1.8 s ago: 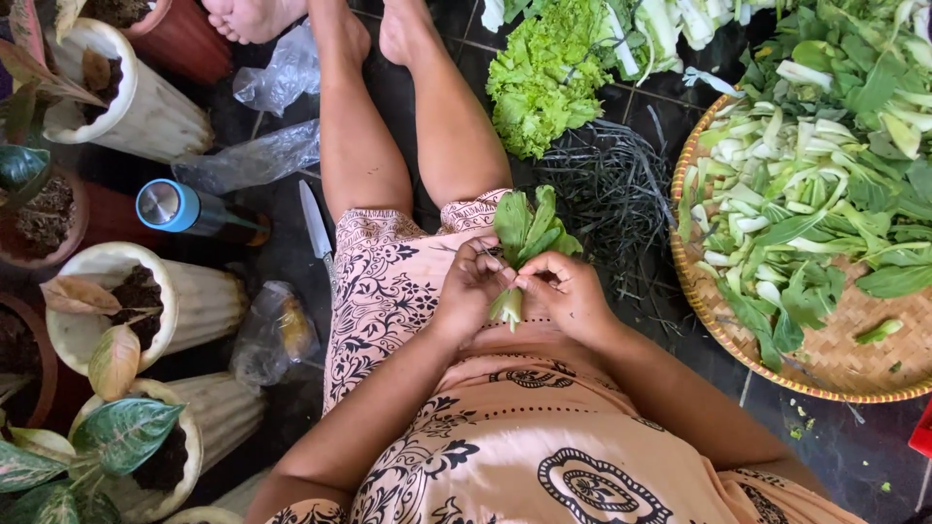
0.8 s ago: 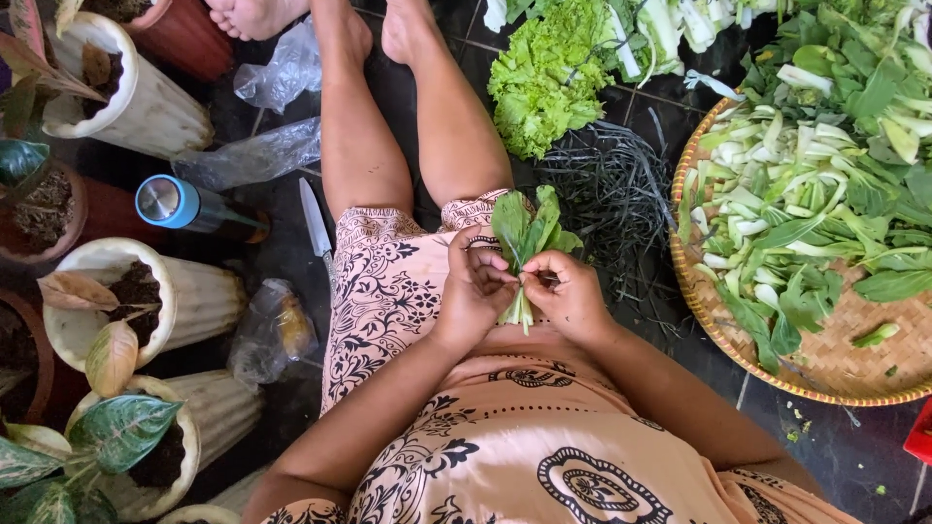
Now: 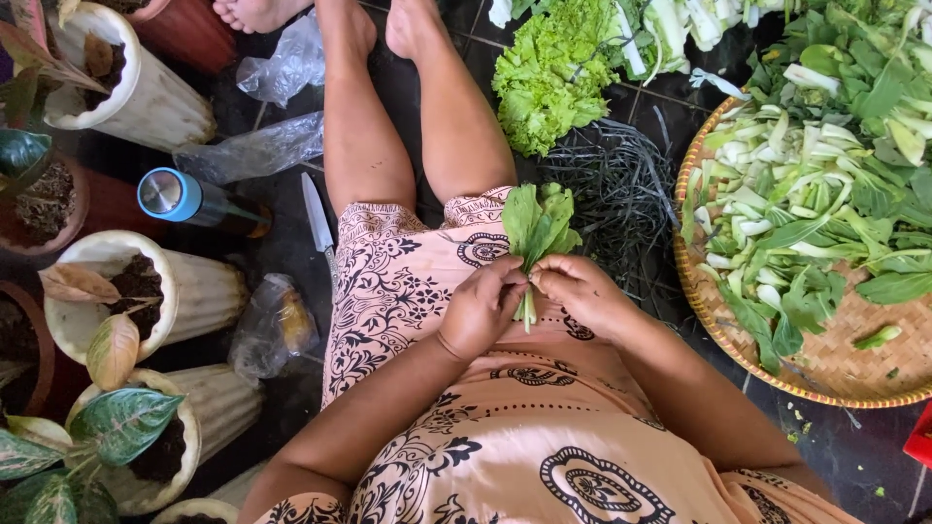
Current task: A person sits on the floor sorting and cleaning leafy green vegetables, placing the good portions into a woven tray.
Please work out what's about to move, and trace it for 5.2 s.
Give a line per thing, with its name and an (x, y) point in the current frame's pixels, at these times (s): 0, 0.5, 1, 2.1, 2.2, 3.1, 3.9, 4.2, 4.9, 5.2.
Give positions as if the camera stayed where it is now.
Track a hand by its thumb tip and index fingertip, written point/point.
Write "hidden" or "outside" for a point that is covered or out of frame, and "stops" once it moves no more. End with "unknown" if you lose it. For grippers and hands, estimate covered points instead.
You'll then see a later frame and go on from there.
small bok choy bundle: (533, 245) (532, 246) (527, 246) outside outside hidden hidden hidden hidden hidden
broad-leaved bok choy bunch: hidden hidden hidden hidden hidden outside (909, 199) (912, 184) (540, 203) (536, 215)
left hand: (525, 285)/(520, 260) (515, 288)/(519, 249) (508, 293)/(504, 250) (501, 241)/(502, 213) (502, 238)/(503, 211) (494, 239)/(498, 222) (502, 240)/(508, 223) (576, 264)/(588, 257) (546, 222)/(550, 242) (547, 266)/(545, 265)
right hand: (541, 283)/(531, 287) (534, 291)/(523, 292) (540, 281)/(539, 277) outside outside (814, 207)/(828, 137) outside outside (578, 282)/(549, 260) (567, 251)/(562, 230)

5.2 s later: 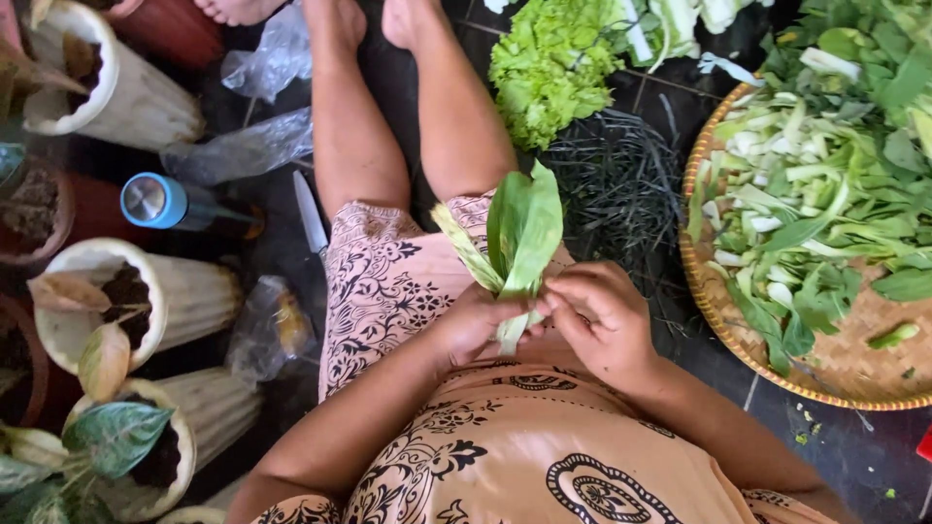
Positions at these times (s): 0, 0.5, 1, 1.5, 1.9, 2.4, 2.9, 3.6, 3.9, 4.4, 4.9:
broad-leaved bok choy bunch: (521, 250) (520, 262) (499, 261) (502, 261) (499, 261) (477, 246) (473, 241) (476, 246) (475, 250) (477, 262) (513, 247)
wilted yellowish leaf: (465, 245) (515, 245) (797, 166) hidden hidden hidden hidden hidden hidden hidden hidden
single green bok choy leaf: hidden hidden (536, 240) (543, 236) (561, 225) (799, 204) stops
left hand: (534, 303)/(534, 298) (535, 329)/(530, 300) (514, 303)/(525, 283) (524, 299)/(530, 297) (520, 304)/(523, 303) (508, 271)/(517, 266) (521, 296)/(515, 269) (493, 258)/(509, 265) (496, 264)/(510, 272) (509, 294)/(515, 298) (523, 302)/(519, 300)
right hand: (551, 299)/(544, 279) (496, 273)/(518, 277) (783, 173)/(785, 177) (562, 264)/(550, 271) (566, 242)/(558, 242) (679, 241)/(672, 231) (492, 294)/(502, 283) (503, 285)/(508, 288) (513, 267)/(519, 254) (492, 278)/(495, 289) (501, 258)/(493, 263)

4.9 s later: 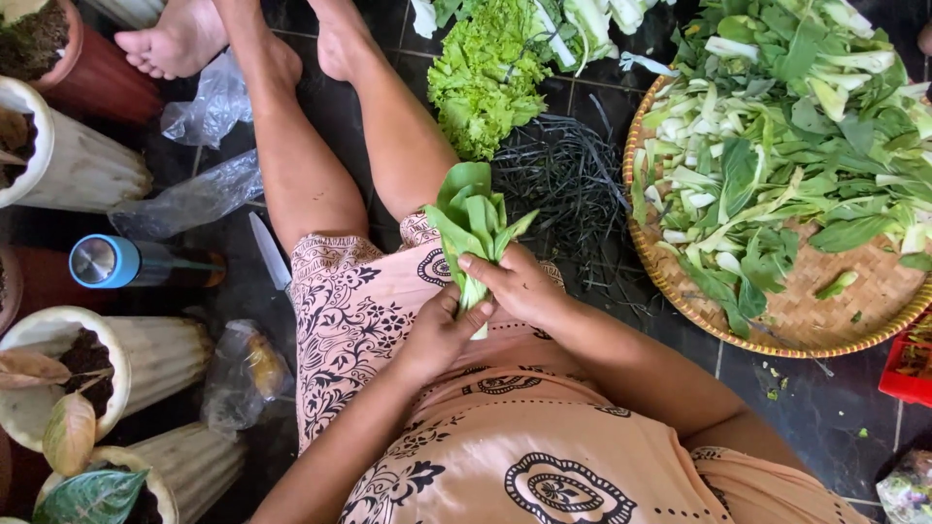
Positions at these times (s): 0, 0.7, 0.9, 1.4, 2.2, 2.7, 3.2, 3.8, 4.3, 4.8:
broad-leaved bok choy bunch: (473, 247) (444, 244) (438, 228) (491, 219) (495, 229) (438, 219) (459, 232) (459, 237) stops
dark tying strip: hidden (580, 195) (581, 148) hidden hidden (478, 255) (472, 256) (465, 257) (453, 262) (459, 266)
left hand: (490, 299)/(487, 299) (464, 281)/(467, 287) (462, 275)/(467, 275) (504, 278)/(447, 217) (488, 288)/(471, 241) (448, 257)/(453, 255) (469, 285)/(472, 276) (468, 295)/(433, 260) (454, 278)/(454, 272) (462, 294)/(469, 291)
right hand: (461, 260)/(456, 265) (573, 199)/(586, 198) (578, 171)/(578, 169) (493, 235)/(483, 227) (478, 249)/(472, 243) (498, 265)/(494, 266) (451, 285)/(452, 283) (465, 270)/(471, 277) (453, 271)/(448, 265) (468, 259)/(463, 253)

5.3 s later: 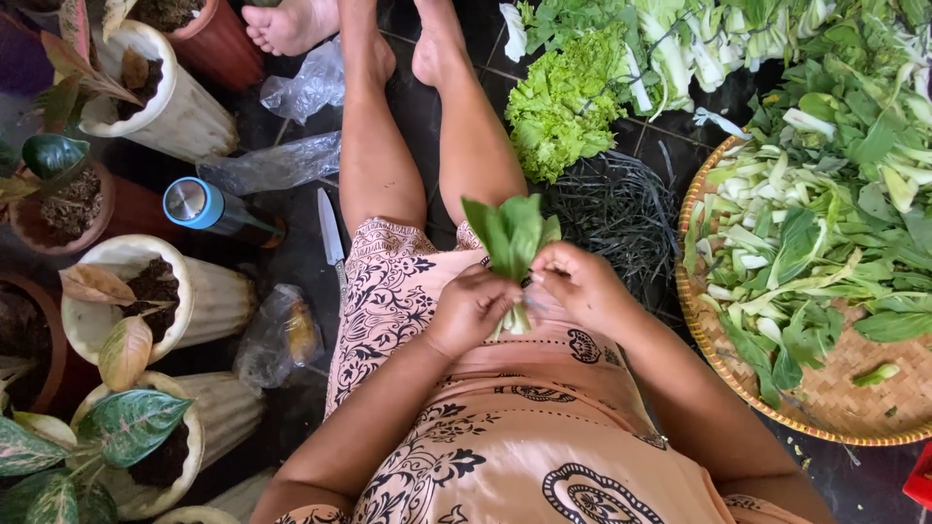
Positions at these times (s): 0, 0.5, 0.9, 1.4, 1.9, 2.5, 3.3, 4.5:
left hand: (514, 295)/(520, 296) (518, 293)/(514, 288) (509, 287)/(512, 289) (507, 284)/(510, 284) (516, 290)/(518, 288) (510, 288)/(513, 289) (523, 290)/(517, 282) (511, 286)/(513, 266)
right hand: (537, 278)/(531, 269) (537, 289)/(524, 286) (523, 269)/(516, 245) (521, 300)/(521, 302) (517, 290)/(523, 286) (528, 285)/(528, 283) (533, 297)/(539, 289) (529, 288)/(527, 279)

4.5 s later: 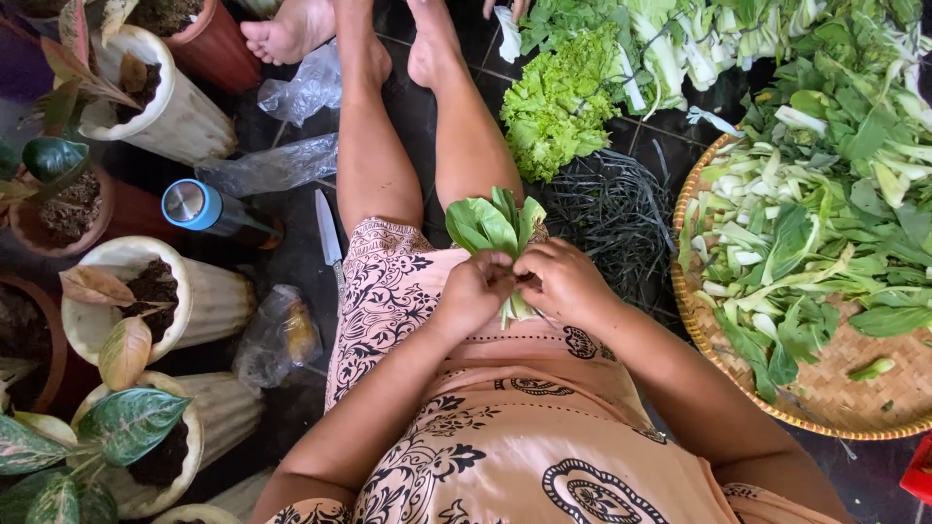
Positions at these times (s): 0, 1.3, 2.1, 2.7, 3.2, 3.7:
broad-leaved bok choy bunch: (501, 247) (498, 248) (501, 249) (574, 210) outside outside
dark tying strip: hidden hidden (511, 280) (577, 243) outside hidden
left hand: (508, 284)/(510, 265) (504, 289)/(497, 248) (487, 281)/(480, 255) (533, 280)/(529, 232) (521, 263)/(517, 224) (517, 257)/(517, 231)
right hand: (526, 286)/(523, 277) (513, 285)/(514, 284) (540, 278)/(537, 283) (591, 258)/(585, 251) outside (594, 217)/(599, 203)

